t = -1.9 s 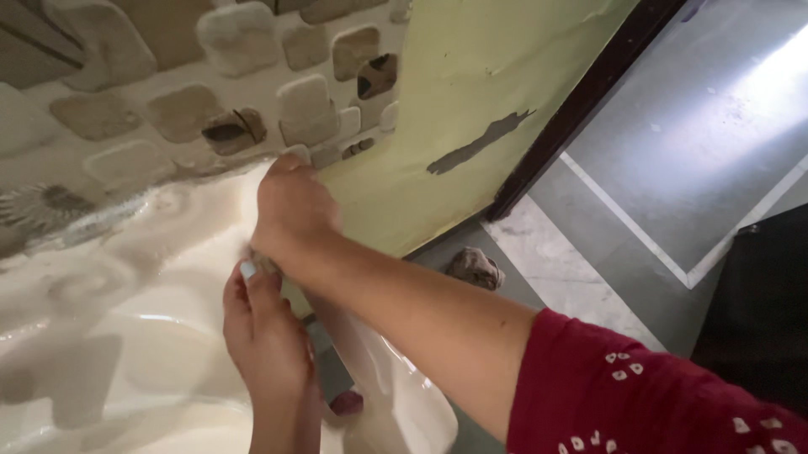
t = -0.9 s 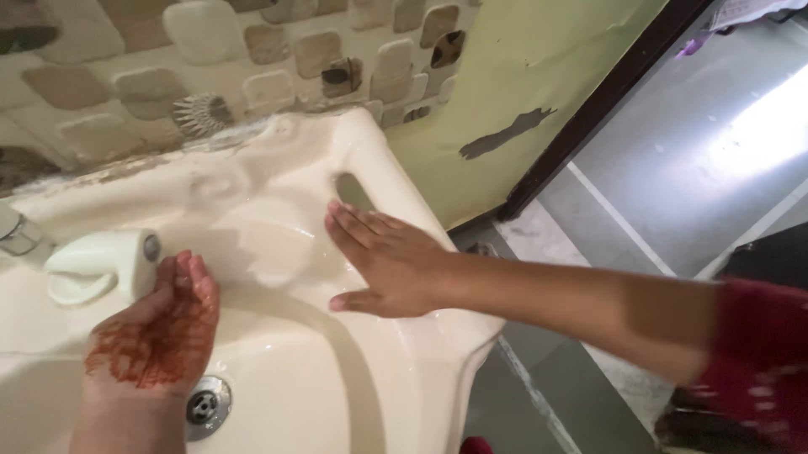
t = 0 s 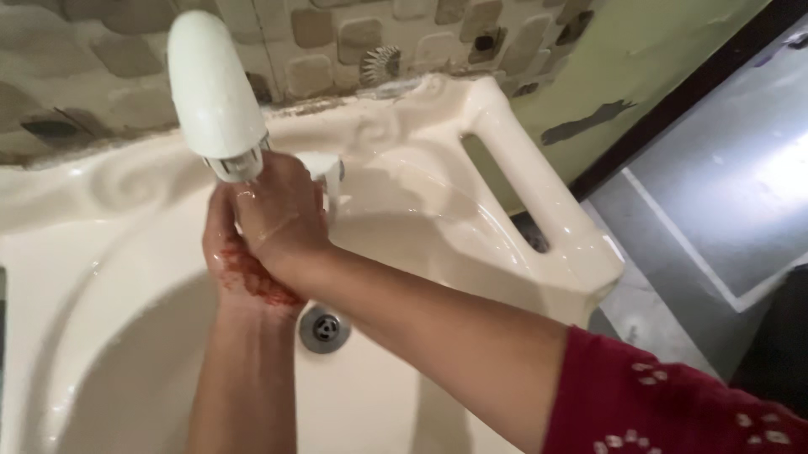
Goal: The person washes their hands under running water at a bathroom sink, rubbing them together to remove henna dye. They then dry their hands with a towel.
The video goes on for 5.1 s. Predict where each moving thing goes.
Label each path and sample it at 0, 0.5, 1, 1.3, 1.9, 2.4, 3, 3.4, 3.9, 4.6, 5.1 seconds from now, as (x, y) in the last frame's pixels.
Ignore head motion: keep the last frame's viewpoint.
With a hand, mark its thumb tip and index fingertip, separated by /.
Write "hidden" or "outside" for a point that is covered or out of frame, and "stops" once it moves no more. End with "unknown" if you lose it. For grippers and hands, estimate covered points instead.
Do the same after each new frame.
left hand: (229, 185)/(266, 180) (305, 288)/(315, 288) (539, 190)/(532, 211) (496, 154)/(501, 179) (506, 153)/(492, 166) (560, 193)/(538, 199) (594, 296)/(555, 227) (543, 440)/(494, 355) (295, 248)/(313, 258) (243, 149)/(288, 152) (238, 256)/(244, 264)
right hand: (236, 156)/(239, 191) (392, 321)/(379, 314) (508, 191)/(517, 133) (453, 139)/(486, 104) (507, 139)/(479, 163) (548, 186)/(507, 217) (589, 253)/(540, 248) (571, 347)/(512, 352) (406, 326)/(397, 374) (245, 148)/(255, 153) (325, 313)/(315, 317)

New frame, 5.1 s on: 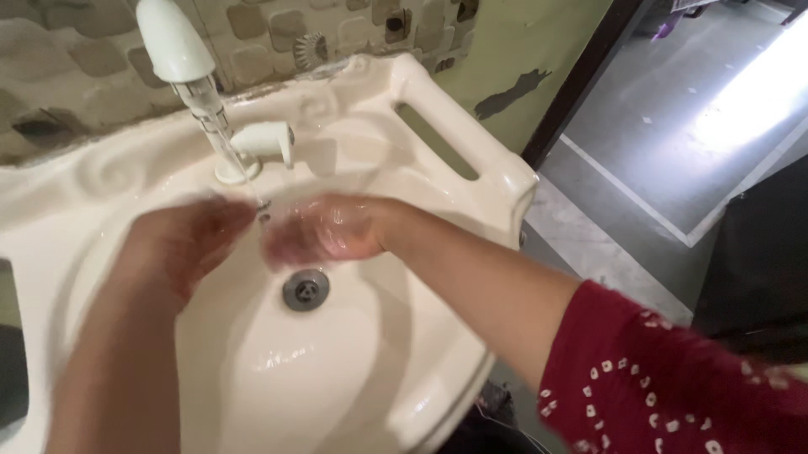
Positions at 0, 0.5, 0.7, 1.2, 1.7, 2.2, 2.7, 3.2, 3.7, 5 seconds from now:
left hand: (218, 208)/(224, 220) (366, 318)/(331, 318) (474, 318)/(433, 292) (449, 423)/(427, 348) outside/(264, 453) outside/(88, 422) (107, 265)/(150, 274) (121, 171)/(150, 171) (189, 132)/(228, 125) (233, 207)/(228, 165)
right hand: (302, 249)/(294, 258) (434, 267)/(432, 236) (453, 256)/(480, 200) (469, 280)/(480, 306) (394, 411)/(373, 421) outside (162, 264)/(128, 271) (183, 150)/(155, 158) (193, 112)/(192, 129) (253, 60)/(165, 120)

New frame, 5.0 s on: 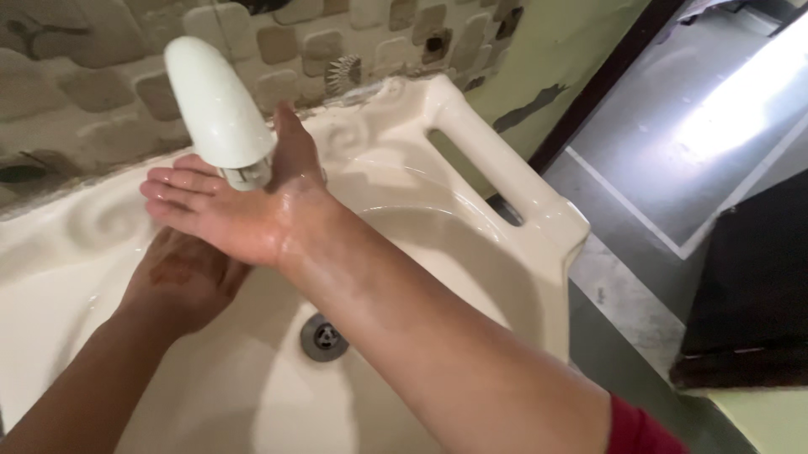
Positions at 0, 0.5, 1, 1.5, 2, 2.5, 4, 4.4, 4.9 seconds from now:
left hand: (247, 266)/(241, 216) (173, 350)/(129, 287) outside/(176, 444) outside/(170, 443) outside (241, 355)/(233, 361) (489, 392)/(466, 367) (294, 234)/(300, 235) (267, 206)/(264, 204)
right hand: (284, 110)/(174, 176) (222, 183)/(188, 206) (253, 173)/(243, 182) (224, 372)/(214, 392) outside (303, 301)/(312, 308) (206, 185)/(235, 200) (324, 219)/(305, 190) (325, 216)/(307, 169)

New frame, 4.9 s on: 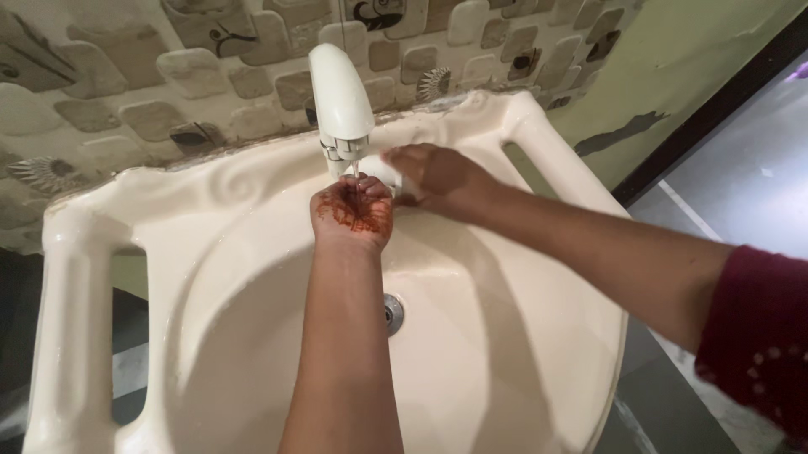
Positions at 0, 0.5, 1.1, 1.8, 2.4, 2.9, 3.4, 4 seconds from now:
left hand: (349, 185)/(347, 182) (394, 226)/(399, 237) outside outside/(108, 433) (104, 360)/(145, 368) (93, 206)/(96, 210) (357, 205)/(359, 203) (335, 190)/(347, 176)
right hand: (396, 199)/(387, 156) (384, 220)/(367, 225) outside/(147, 442) outside (153, 284)/(140, 317) (358, 198)/(345, 204) (386, 184)/(389, 146) (409, 218)/(398, 177)

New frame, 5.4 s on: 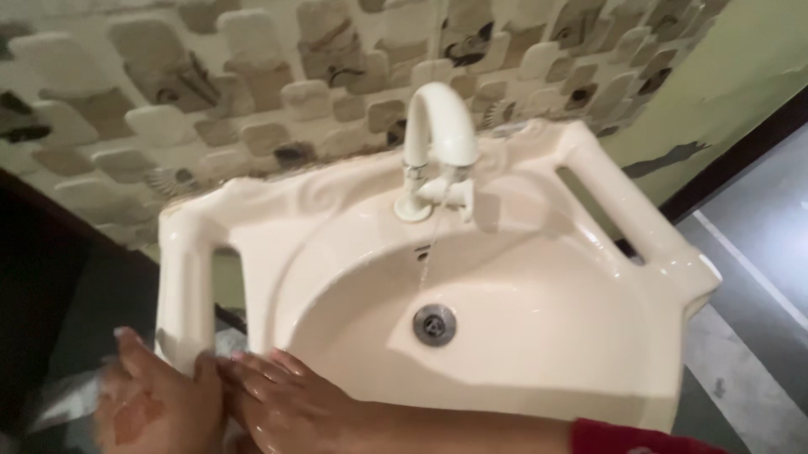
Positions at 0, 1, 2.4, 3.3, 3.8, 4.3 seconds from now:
left hand: (211, 350)/(134, 339) (253, 249)/(218, 191) (433, 217)/(442, 218) (605, 261)/(535, 270) (589, 227)/(528, 213) (548, 211)/(505, 171)
right hand: (236, 443)/(222, 370) (257, 302)/(247, 232) (420, 221)/(434, 242) (625, 247)/(656, 216) (573, 176)/(589, 147) (513, 168)/(557, 127)

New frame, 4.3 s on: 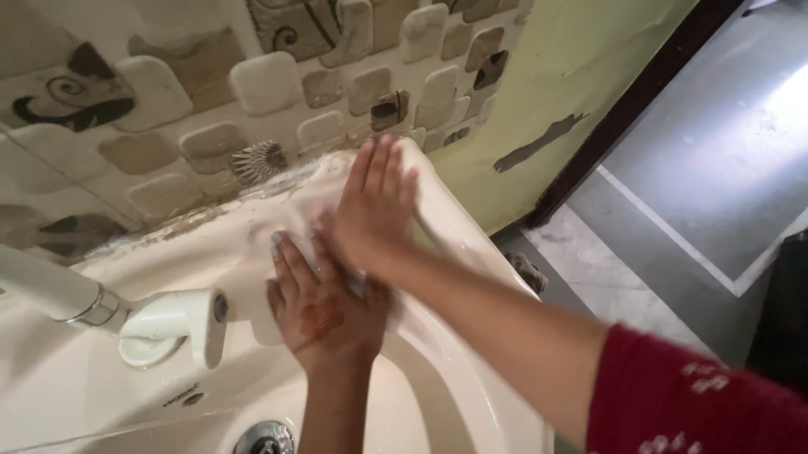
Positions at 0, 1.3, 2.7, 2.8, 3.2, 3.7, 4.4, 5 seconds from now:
white tap handle: (202, 319) (202, 319) (202, 319) (202, 319) (202, 319) (202, 319) (202, 319) (191, 333)
left hand: (375, 276)/(306, 231) (41, 337)/(109, 306) outside outside outside outside (80, 359)/(115, 350) (165, 379)/(160, 380)
right hand: (330, 214)/(377, 149) (7, 361)/(74, 371) outside outside outside outside (77, 290)/(61, 327) (214, 399)/(141, 304)

